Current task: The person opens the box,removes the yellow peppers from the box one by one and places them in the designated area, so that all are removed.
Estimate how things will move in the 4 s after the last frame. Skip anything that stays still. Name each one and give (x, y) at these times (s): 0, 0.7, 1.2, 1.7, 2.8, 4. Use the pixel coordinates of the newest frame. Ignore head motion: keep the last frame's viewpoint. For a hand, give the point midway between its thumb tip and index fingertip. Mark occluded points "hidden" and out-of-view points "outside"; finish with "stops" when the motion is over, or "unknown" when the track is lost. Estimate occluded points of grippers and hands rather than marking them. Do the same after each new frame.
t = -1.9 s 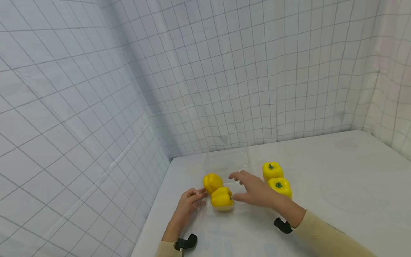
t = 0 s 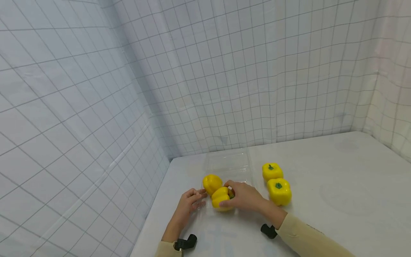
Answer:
yellow bell pepper: (222, 198) (224, 196) (226, 194) (227, 192) (227, 190) (229, 181)
right hand: (215, 196) (215, 194) (216, 192) (217, 191) (218, 189) (217, 179)

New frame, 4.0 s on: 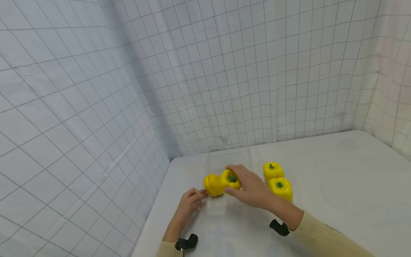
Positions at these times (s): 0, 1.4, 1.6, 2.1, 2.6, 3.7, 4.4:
yellow bell pepper: (231, 181) (254, 160) (261, 158) (273, 153) (284, 154) (293, 168) (294, 170)
right hand: (218, 178) (244, 158) (250, 156) (262, 150) (274, 151) (281, 165) (281, 167)

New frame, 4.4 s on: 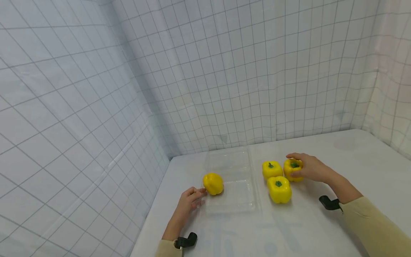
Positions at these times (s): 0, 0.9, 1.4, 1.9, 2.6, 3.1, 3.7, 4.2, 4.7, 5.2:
right hand: (280, 166) (261, 159) (237, 168) (222, 178) (212, 182) (207, 185) (208, 189) (209, 186) (210, 183) (211, 181)

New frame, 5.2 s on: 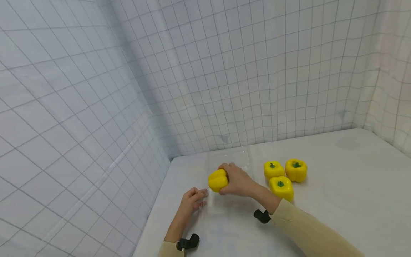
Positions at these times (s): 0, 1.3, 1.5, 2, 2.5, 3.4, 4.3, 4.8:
yellow bell pepper: (218, 181) (232, 170) (235, 169) (245, 166) (259, 163) (284, 162) (303, 174) (305, 182)
right hand: (212, 182) (224, 171) (226, 169) (235, 166) (249, 163) (272, 162) (291, 173) (293, 183)

